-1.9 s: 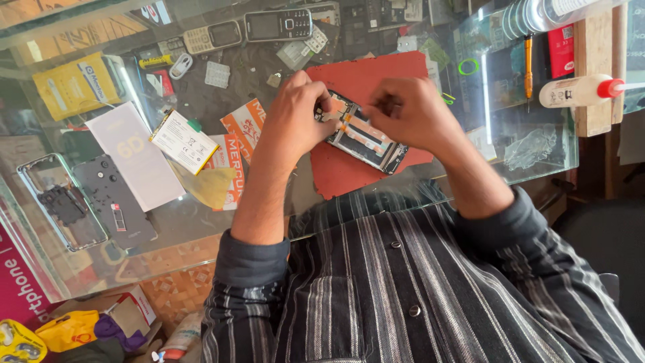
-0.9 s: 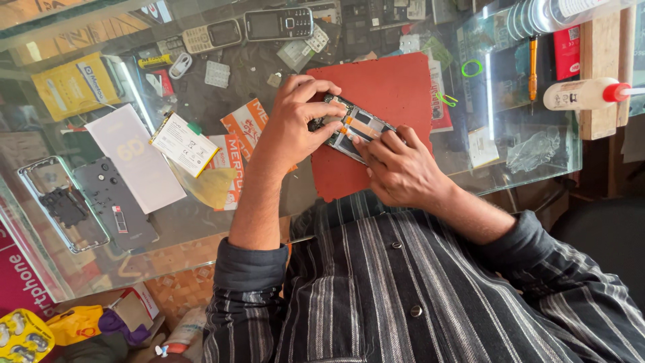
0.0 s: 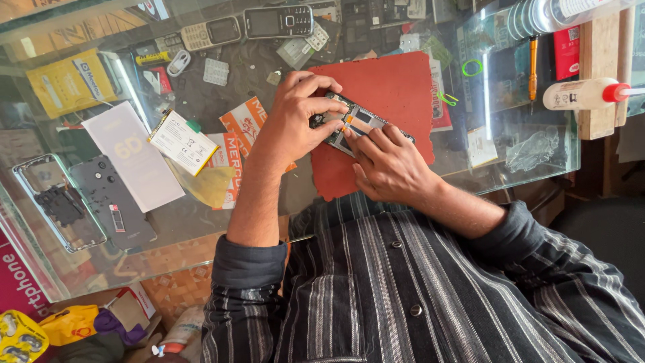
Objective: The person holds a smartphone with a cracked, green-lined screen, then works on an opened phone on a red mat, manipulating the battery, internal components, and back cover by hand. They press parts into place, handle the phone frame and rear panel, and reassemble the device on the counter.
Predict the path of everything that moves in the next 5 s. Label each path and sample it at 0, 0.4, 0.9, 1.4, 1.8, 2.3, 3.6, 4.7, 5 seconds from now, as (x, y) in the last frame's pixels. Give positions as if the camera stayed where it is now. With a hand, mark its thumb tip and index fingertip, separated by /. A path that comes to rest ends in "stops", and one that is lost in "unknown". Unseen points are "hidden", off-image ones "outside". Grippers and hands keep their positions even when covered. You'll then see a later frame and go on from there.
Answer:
opened smartphone: (361, 129) (363, 130) (359, 134) (364, 123) (366, 113) stops
left hand: (338, 125)/(342, 111) (340, 127)/(340, 111) (338, 127)/(342, 107) (334, 132)/(333, 110) (351, 154)/(343, 124) (347, 146)/(336, 128) (350, 142)/(338, 128) (360, 144)/(344, 127) (359, 143)/(344, 126)
right hand: (358, 166)/(350, 128) (355, 160)/(349, 135) (368, 137)/(361, 122) (379, 150)/(378, 98) (365, 156)/(353, 123) (364, 153)/(357, 129) (359, 158)/(359, 122) (397, 137)/(391, 126) (399, 127)/(398, 121)

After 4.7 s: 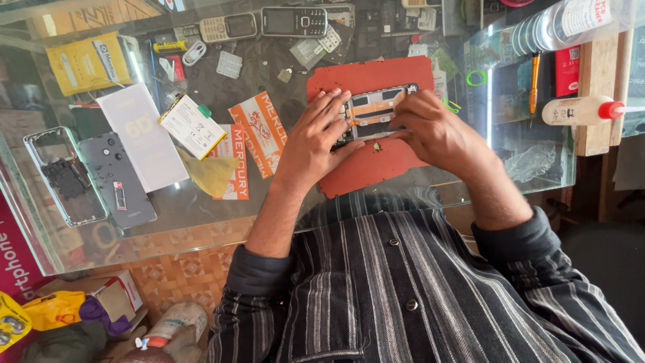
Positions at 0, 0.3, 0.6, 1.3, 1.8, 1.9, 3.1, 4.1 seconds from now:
left hand: (363, 145)/(348, 127) (362, 144)/(349, 126) (360, 144)/(348, 126) (361, 143)/(345, 125) (357, 143)/(345, 126) (357, 143)/(346, 125) (357, 144)/(344, 125) (348, 144)/(343, 124)
right hand: (399, 140)/(394, 129) (402, 131)/(402, 125) (402, 124)/(401, 118) (377, 142)/(372, 131) (375, 133)/(374, 125) (375, 136)/(373, 128) (373, 161)/(369, 133) (358, 184)/(355, 143)

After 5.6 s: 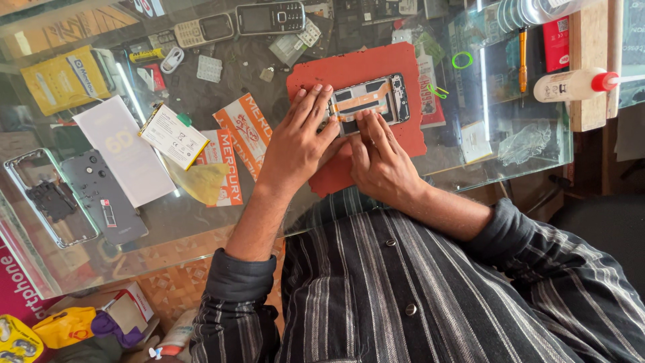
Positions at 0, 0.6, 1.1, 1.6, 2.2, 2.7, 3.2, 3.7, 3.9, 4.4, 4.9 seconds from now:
white phone battery with green tab: (175, 136) (175, 136) (175, 136) (175, 136) (185, 135) (368, 121) (371, 106) (369, 108) stops
left hand: (341, 137)/(330, 121) (340, 139)/(330, 119) (339, 137)/(331, 119) (345, 140)/(333, 120) (217, 151)/(145, 108) (372, 128)/(352, 109) (341, 97)/(339, 87) (343, 86)/(339, 86) (342, 83)/(340, 84) (333, 73)/(329, 71) (363, 146)/(349, 121)
right hand: (360, 154)/(360, 131) (359, 152)/(351, 134) (357, 164)/(350, 134) (371, 151)/(371, 126) (426, 121)/(429, 106) (380, 127)/(381, 101) (381, 99)/(378, 81) (375, 104)/(376, 83) (375, 103)/(374, 81) (374, 102)/(369, 82) (347, 94)/(345, 78)

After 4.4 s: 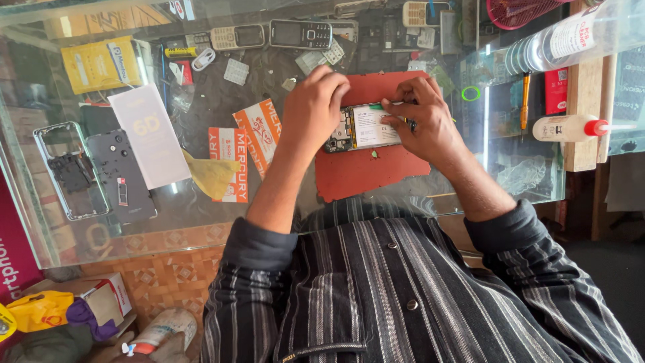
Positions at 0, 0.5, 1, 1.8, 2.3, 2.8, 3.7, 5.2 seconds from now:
opened smartphone: (370, 128) (371, 126) (373, 128) (371, 125) (349, 126) (359, 144) (361, 149) (364, 149)
left hand: (351, 90)/(347, 87) (370, 160)/(361, 135) (370, 162)/(361, 137) (348, 149)/(340, 92) (350, 113)/(334, 92) (361, 129)/(347, 107) (369, 134)/(352, 109) (371, 136)/(356, 112)
right hand: (385, 121)/(383, 102) (361, 110)/(361, 95) (356, 114)/(360, 102) (393, 142)/(381, 116) (367, 151)/(368, 142) (389, 144)/(387, 148) (392, 149)/(393, 153) (393, 152)/(393, 156)

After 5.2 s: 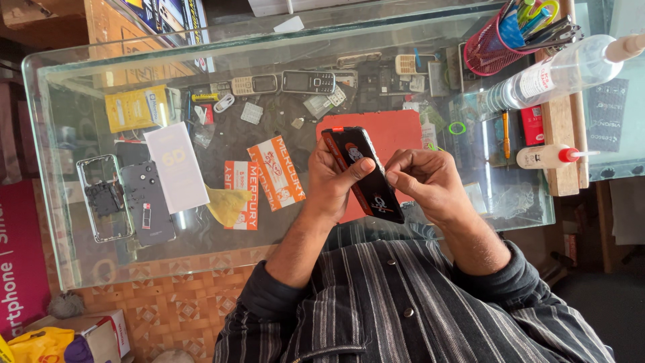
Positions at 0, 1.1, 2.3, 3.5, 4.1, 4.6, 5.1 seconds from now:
opened smartphone: (364, 174) (365, 174) (362, 162) (361, 155) (357, 156) (379, 178) (380, 184)
left hand: (370, 162)/(357, 142) (370, 162)/(356, 143) (355, 145)/(341, 132) (332, 149)/(322, 134) (311, 156)/(304, 135) (349, 185)/(348, 163) (358, 192)/(356, 166)
right hand: (390, 177)/(391, 181) (391, 176)/(391, 180) (404, 172)/(389, 167) (451, 147)/(412, 157) (407, 174)/(404, 150) (410, 185)/(409, 176) (412, 188)/(413, 179)

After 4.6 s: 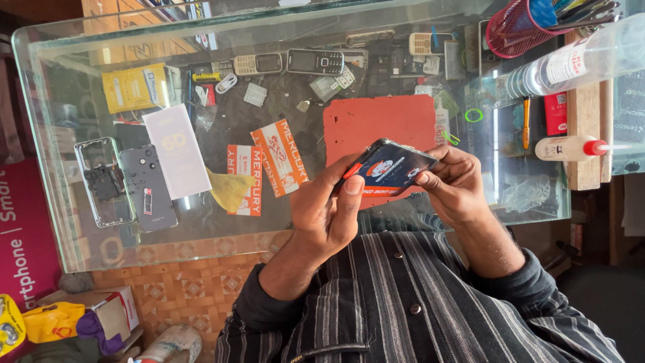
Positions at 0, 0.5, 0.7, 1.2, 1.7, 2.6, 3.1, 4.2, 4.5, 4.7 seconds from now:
opened smartphone: (388, 169) (389, 176) (391, 187) (407, 196) (390, 148) stops
white 6D screen protector pack: (176, 151) (176, 151) (176, 151) (176, 151) (176, 151) (176, 151) (255, 115) (284, 81) stops
dark grey phone back cover: (148, 189) (148, 189) (148, 189) (148, 189) (148, 189) (148, 189) (148, 189) (237, 164) (259, 158) (265, 159)
left hand: (357, 177)/(356, 154) (366, 186)/(365, 158) (391, 205)/(378, 169) (398, 209)/(394, 189) (349, 176)/(356, 153) (278, 159)/(268, 154) (307, 157)/(271, 127) (302, 205)/(270, 180) (320, 208)/(294, 175) (304, 205)/(291, 178)
right hand: (420, 176)/(419, 166) (421, 179)/(423, 169) (416, 183)/(419, 171) (416, 186)/(415, 176) (430, 141)/(422, 141) (411, 172)/(405, 153) (313, 177)/(305, 142) (299, 202)/(283, 173) (314, 208)/(299, 176) (320, 208)/(307, 179)

